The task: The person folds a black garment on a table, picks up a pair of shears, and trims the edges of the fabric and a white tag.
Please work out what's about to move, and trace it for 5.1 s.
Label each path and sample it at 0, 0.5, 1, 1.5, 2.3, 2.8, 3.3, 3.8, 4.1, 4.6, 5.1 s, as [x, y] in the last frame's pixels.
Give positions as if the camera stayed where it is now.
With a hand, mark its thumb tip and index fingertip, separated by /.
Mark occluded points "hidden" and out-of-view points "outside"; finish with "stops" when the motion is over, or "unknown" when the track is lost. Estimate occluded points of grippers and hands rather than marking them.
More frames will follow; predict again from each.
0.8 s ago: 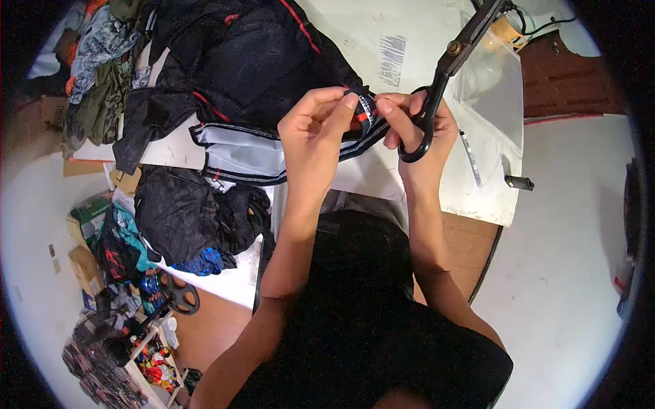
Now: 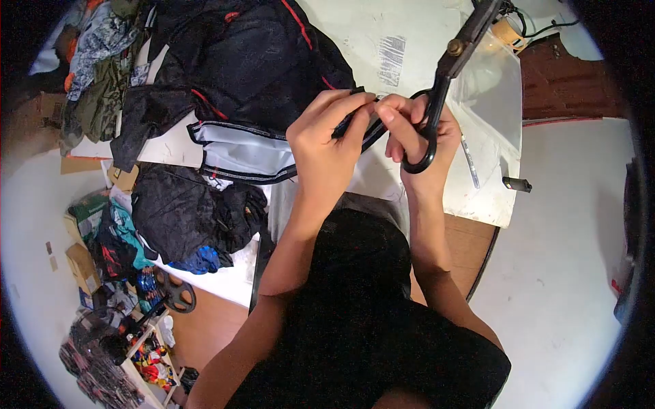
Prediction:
black garment with red piping: [258, 75] [261, 77] [261, 76] [261, 77] [254, 86] [253, 89] [254, 86] [252, 86] [269, 84] [268, 77] [256, 77]
large black-handled shears: [451, 57] [418, 112] [411, 117] [389, 138] [373, 181] [378, 175] [379, 172] [389, 169] [438, 132] [460, 147] [416, 134]
left hand: [363, 104]/[363, 95] [327, 103]/[329, 97] [328, 109]/[321, 92] [319, 103]/[315, 95] [309, 103]/[309, 98] [313, 111]/[316, 104] [316, 117]/[317, 109] [314, 122]/[320, 116] [382, 178]/[390, 170] [387, 119]/[385, 113] [346, 103]/[336, 92]
right hand: [386, 108]/[415, 119] [388, 170]/[402, 178] [384, 180]/[395, 183] [378, 197]/[390, 197] [392, 236]/[395, 228] [401, 231]/[399, 223] [408, 224]/[402, 225] [405, 217]/[404, 228] [448, 184]/[428, 195] [456, 189]/[444, 201] [408, 185]/[412, 197]

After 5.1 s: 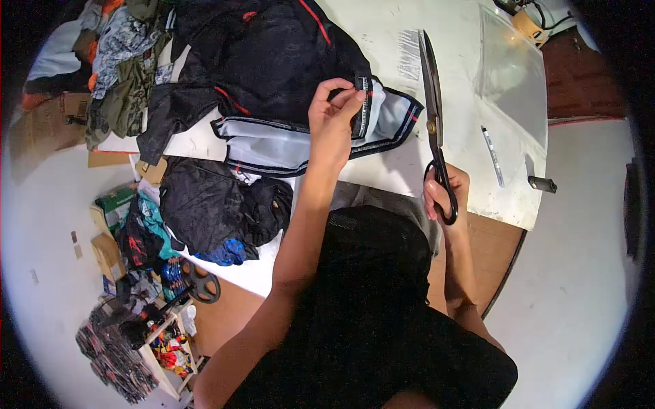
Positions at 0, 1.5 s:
large black-handled shears: [434, 127] [453, 62]
left hand: [362, 96]/[351, 86] [369, 109]/[358, 101]
right hand: [425, 180]/[431, 192] [390, 109]/[413, 109]

